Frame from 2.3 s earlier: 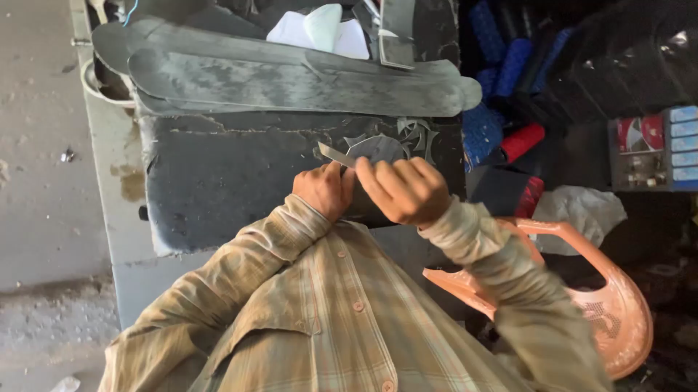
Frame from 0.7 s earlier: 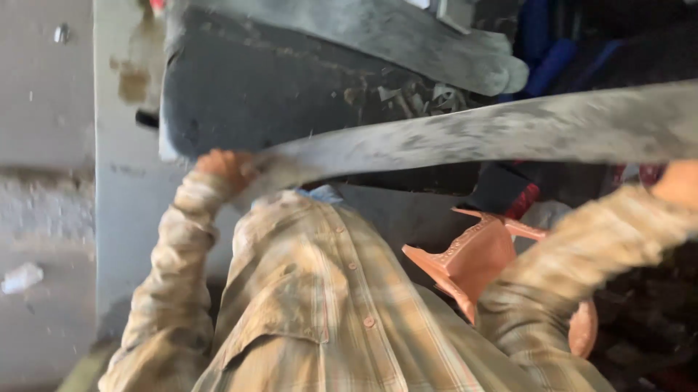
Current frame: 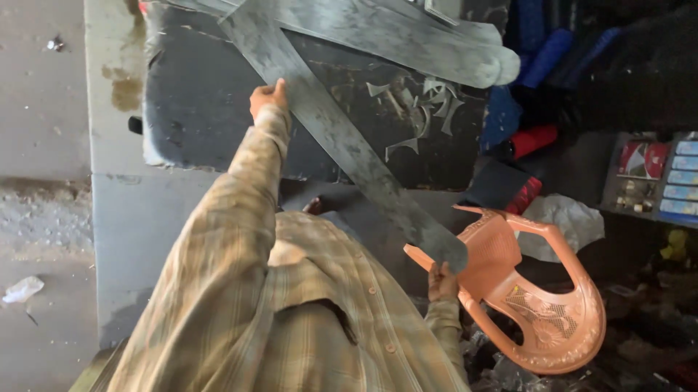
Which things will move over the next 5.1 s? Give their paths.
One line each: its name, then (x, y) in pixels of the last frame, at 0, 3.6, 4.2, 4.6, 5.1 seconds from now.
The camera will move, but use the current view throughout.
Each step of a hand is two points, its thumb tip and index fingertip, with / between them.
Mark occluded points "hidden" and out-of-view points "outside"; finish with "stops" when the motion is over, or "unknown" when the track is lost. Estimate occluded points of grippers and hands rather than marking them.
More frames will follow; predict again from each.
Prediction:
cutter blade with yellow end: hidden hidden (354, 136) (356, 143) (369, 138)
long grey plastic strip: (338, 136) (250, 116) (237, 99) (273, 112) (273, 114)
left hand: (285, 80)/(267, 88) (321, 117)/(273, 94) (330, 115)/(272, 79) stops
right hand: (450, 261)/(445, 263) (352, 139)/(346, 117) (341, 161)/(355, 142) (329, 169)/(350, 151) (325, 164)/(341, 157)

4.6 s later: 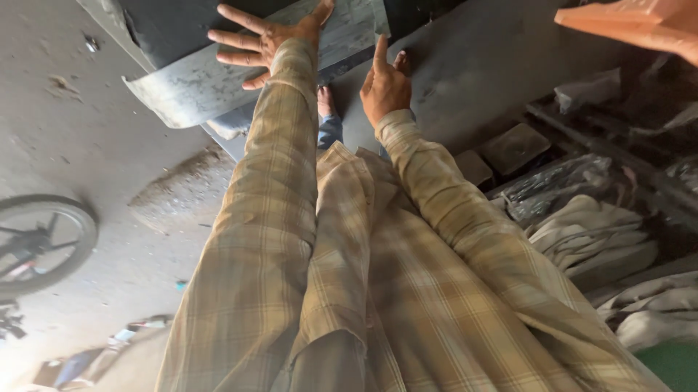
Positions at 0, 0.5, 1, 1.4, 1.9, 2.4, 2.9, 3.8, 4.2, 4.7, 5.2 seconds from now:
cutter blade with yellow end: (380, 38) (378, 18) outside stops
long grey plastic strip: (256, 57) (258, 60) (254, 84) (325, 117) (409, 167) (413, 145) (416, 132) (428, 156) (410, 154) (433, 157) (454, 143)
left hand: (329, 3)/(214, 11) outside/(226, 8) (322, 50)/(293, 31) (337, 73)/(321, 82) (416, 124)/(421, 107) (417, 118)/(411, 95) (416, 116)/(402, 92) (435, 149)/(425, 133) (428, 136)/(404, 124) (437, 140)/(407, 121) (439, 144)/(402, 122)
right hand: (372, 69)/(385, 30) (362, 67)/(379, 42) (389, 55)/(398, 36) (379, 89)/(424, 49) (442, 121)/(512, 66) (436, 112)/(472, 59) (431, 100)/(431, 78) (424, 144)/(421, 127) (420, 174)/(406, 163) (422, 150)/(422, 144) (414, 129)/(420, 111)

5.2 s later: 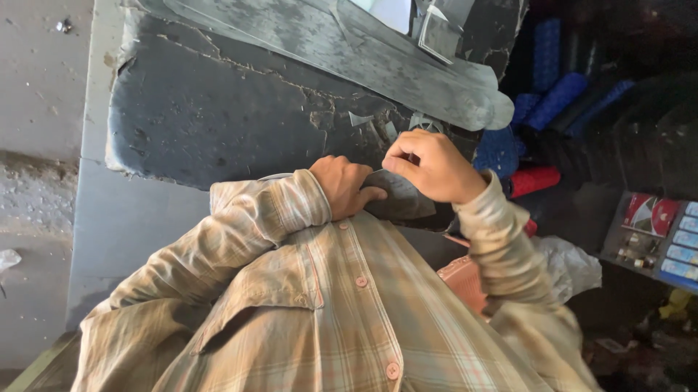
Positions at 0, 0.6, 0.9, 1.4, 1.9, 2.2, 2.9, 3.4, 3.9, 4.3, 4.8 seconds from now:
cutter blade with yellow end: (331, 158) (331, 158) (331, 158) (331, 158) (331, 158) (319, 167) (366, 131) (376, 117) (403, 135) (398, 137) (392, 138)
long grey plastic strip: (393, 196) (396, 184) (396, 193) (400, 184) (353, 148) (322, 135) (323, 134) (339, 138) (349, 154) (355, 147) (357, 144)
small curved grey plastic offcut: hidden hidden (399, 154) (398, 154) (442, 129) hidden hidden hidden hidden hidden hidden
left hand: (381, 197)/(361, 181) (383, 193)/(363, 182) (383, 193)/(363, 184) (385, 185)/(366, 184) (362, 115)/(340, 123) (342, 71)/(325, 84) (339, 72)/(319, 88) (350, 94)/(328, 109) (352, 117)/(326, 130) stops
right hand: (386, 163)/(390, 161) (398, 157)/(397, 170) (407, 150)/(406, 170) (423, 151)/(416, 170) (424, 151)/(419, 156) (334, 168)/(344, 167) (386, 131)/(395, 125) (398, 120)/(406, 122) (432, 134)/(437, 139) (400, 145)/(408, 152) (399, 138)/(403, 147)

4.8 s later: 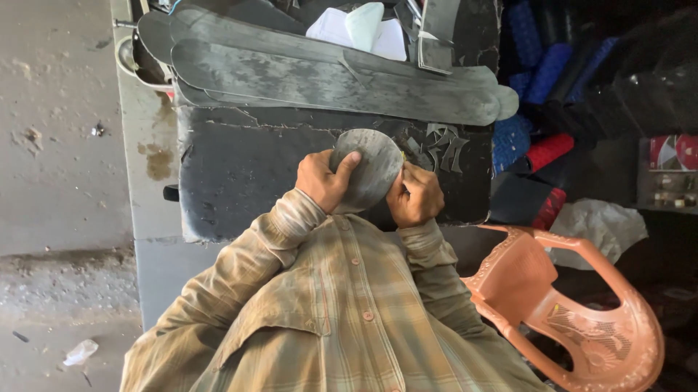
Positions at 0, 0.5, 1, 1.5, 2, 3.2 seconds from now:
cutter blade with yellow end: (402, 159) (337, 166) (251, 174) (258, 174) (457, 98) (522, 167)
long grey plastic strip: (365, 176) (374, 184) (372, 137) (376, 136) (354, 152) (328, 80)
left hand: (358, 155)/(337, 172) (364, 184)/(357, 176) (353, 165)/(343, 158) (354, 166)/(346, 164) (338, 158)/(326, 159) (443, 86)/(428, 91)
right hand: (400, 165)/(405, 172) (435, 132)/(434, 135) (354, 172)/(344, 160) (354, 167)/(351, 157) (522, 112)/(531, 111) (494, 201)/(493, 198)

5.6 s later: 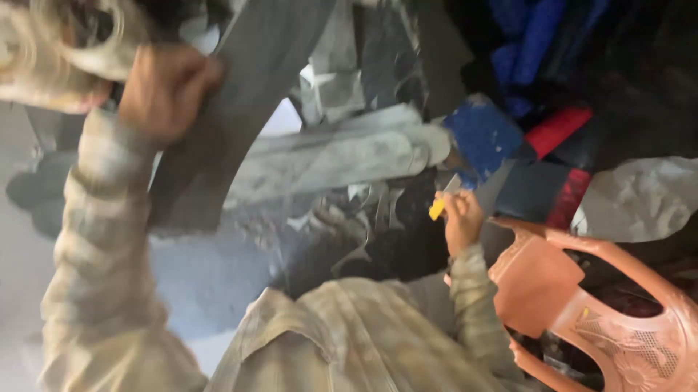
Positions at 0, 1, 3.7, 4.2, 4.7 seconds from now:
cutter blade with yellow end: (444, 197) (234, 298) hidden hidden (173, 298)
long grey plastic strip with square end: (245, 93) (130, 350) hidden hidden (154, 306)
left hand: (208, 80)/(213, 74) (91, 364)/(72, 345) unknown
right hand: (450, 198)/(451, 198) (256, 265)/(258, 261) unknown

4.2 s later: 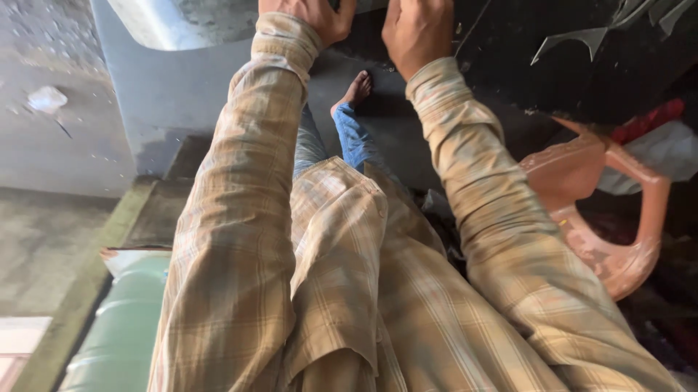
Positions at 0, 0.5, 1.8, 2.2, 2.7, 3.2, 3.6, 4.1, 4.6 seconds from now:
cutter blade with yellow end: hidden (407, 28) (413, 94) stops
long grey plastic strip with square end: hidden (245, 15) (360, 102) (393, 126) (429, 148) (445, 145) (457, 131) (456, 145) (452, 148)

